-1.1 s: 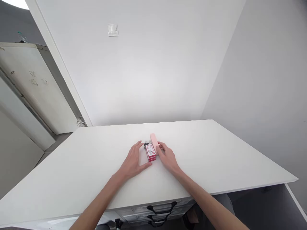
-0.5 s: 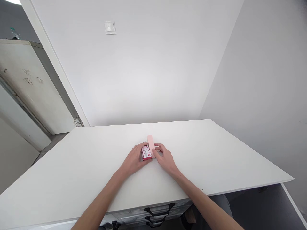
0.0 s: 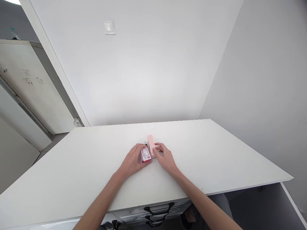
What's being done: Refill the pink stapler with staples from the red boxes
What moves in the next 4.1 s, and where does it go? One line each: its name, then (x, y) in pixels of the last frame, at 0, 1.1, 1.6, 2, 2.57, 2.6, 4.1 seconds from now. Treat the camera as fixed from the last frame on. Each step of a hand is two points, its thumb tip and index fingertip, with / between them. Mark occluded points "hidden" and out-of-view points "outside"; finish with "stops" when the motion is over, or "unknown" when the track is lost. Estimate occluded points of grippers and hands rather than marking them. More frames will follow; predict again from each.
red and white staple box: (146, 154) (146, 155) (146, 156) (145, 155) (123, 155) (123, 155) hidden
red and white staple box: (147, 161) (147, 163) (147, 163) (146, 162) (125, 158) (125, 157) (112, 160)
left hand: (149, 160)/(148, 150) (150, 162)/(149, 151) (150, 163)/(150, 151) (149, 162)/(147, 147) (130, 160)/(123, 145) (130, 160)/(123, 145) (115, 164)/(111, 153)

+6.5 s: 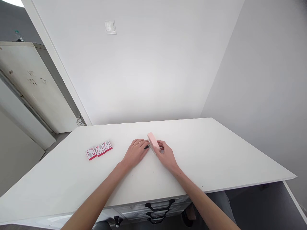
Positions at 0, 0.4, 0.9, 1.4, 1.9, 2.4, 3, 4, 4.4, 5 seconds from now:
pink stapler: (154, 142) (154, 143) (152, 145) (151, 148) (152, 148) (153, 151) (153, 151) (148, 140) stops
black binder clip: (146, 147) (118, 142) (109, 143) stops
left hand: (148, 149)/(152, 144) (119, 144)/(121, 141) (147, 149)/(147, 145) (148, 150)/(148, 152) (150, 152)/(148, 154) (152, 156)/(153, 154) (149, 150)/(149, 151) (143, 143)/(141, 141) (142, 143)/(142, 142) (108, 145)/(101, 141)
right hand: (156, 147)/(156, 142) (155, 150)/(155, 143) (157, 151)/(155, 146) (150, 151)/(152, 148) (152, 149)/(152, 147) (154, 147)/(152, 146) (154, 147)/(152, 145) (146, 146)/(144, 142) (149, 146)/(144, 145) (144, 148)/(143, 149)

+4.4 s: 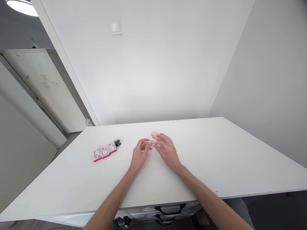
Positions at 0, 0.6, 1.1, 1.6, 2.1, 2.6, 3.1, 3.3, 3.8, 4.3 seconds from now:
pink stapler: (157, 140) (158, 139) (158, 139) (158, 139) (138, 134) (124, 136) stops
red and white staple box: (112, 148) (112, 146) (112, 145) (119, 142) (123, 144) (114, 142) (126, 142) (126, 143) (126, 145) (120, 150)
small silver staple strip: (150, 143) (151, 146) (147, 154) (139, 147) (132, 142) (134, 140) (138, 139) (138, 140) stops
left hand: (151, 143)/(150, 142) (117, 145)/(110, 140) (114, 147)/(112, 142) (122, 141)/(118, 135) (122, 140)/(124, 138) (110, 139)/(114, 137) (123, 140)/(125, 134) (121, 139)/(124, 137) (122, 139)/(123, 140) (124, 141)/(124, 138)
right hand: (158, 146)/(153, 145) (154, 148)/(152, 150) (149, 155)/(148, 157) (158, 145)/(156, 144) (134, 142)/(133, 142) (135, 141)/(134, 141) (141, 139)/(138, 140) (140, 140)/(137, 141) (139, 141)/(137, 143) (138, 142)/(137, 144)

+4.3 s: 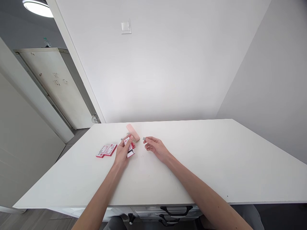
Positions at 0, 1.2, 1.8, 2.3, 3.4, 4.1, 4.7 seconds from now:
red and white staple box: (130, 146) (135, 149) (135, 148) (137, 145) hidden (121, 149) (121, 149)
left hand: (133, 138)/(132, 135) (134, 140)/(135, 137) (133, 139)/(135, 137) (138, 140)/(139, 138) (125, 145)/(121, 138) (144, 152)/(145, 149) (143, 151)/(144, 151)
right hand: (147, 139)/(145, 141) (137, 156)/(136, 152) (138, 153)/(142, 149) (141, 146)/(147, 145) (145, 144)/(146, 145) stops

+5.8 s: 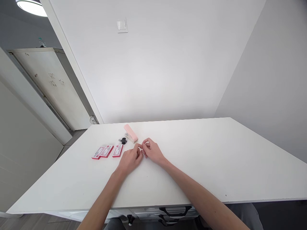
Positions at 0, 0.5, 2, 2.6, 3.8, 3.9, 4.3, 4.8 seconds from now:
pink stapler: (131, 134) (131, 134) (131, 134) (131, 134) (141, 140) (141, 141) (144, 142) (147, 144)
left hand: (141, 152)/(142, 151) (141, 152)/(142, 151) (141, 152)/(142, 151) (136, 148)/(131, 141) (136, 142)/(136, 139) (137, 142)/(138, 141) (140, 144)/(141, 144) (143, 146)/(143, 146)
right hand: (143, 145)/(143, 146) (143, 145)/(143, 146) (143, 146)/(143, 146) (142, 146)/(142, 147) (145, 142)/(143, 139) (144, 144)/(142, 140) (143, 144)/(143, 141) (146, 139)/(145, 137)

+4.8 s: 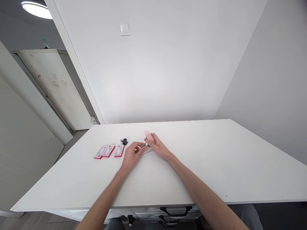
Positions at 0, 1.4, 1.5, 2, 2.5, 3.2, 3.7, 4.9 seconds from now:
pink stapler: (148, 144) (163, 151) stops
red and white staple box: (119, 151) (119, 151) (119, 151) (119, 151) (133, 160) (160, 177) (165, 176) (168, 171)
left hand: (145, 146)/(145, 146) (152, 155)/(152, 150) (151, 155)/(152, 149) (134, 143)/(134, 138) (129, 155)/(128, 146) (157, 180)/(157, 165) (162, 181)/(161, 165) (160, 179)/(160, 167)
right hand: (148, 140)/(146, 137) (179, 139)/(179, 137) (179, 140)/(179, 139) (180, 139)/(179, 140) (183, 139)/(182, 141) (185, 168)/(182, 171) (178, 173)/(174, 171) (177, 172)/(175, 167)

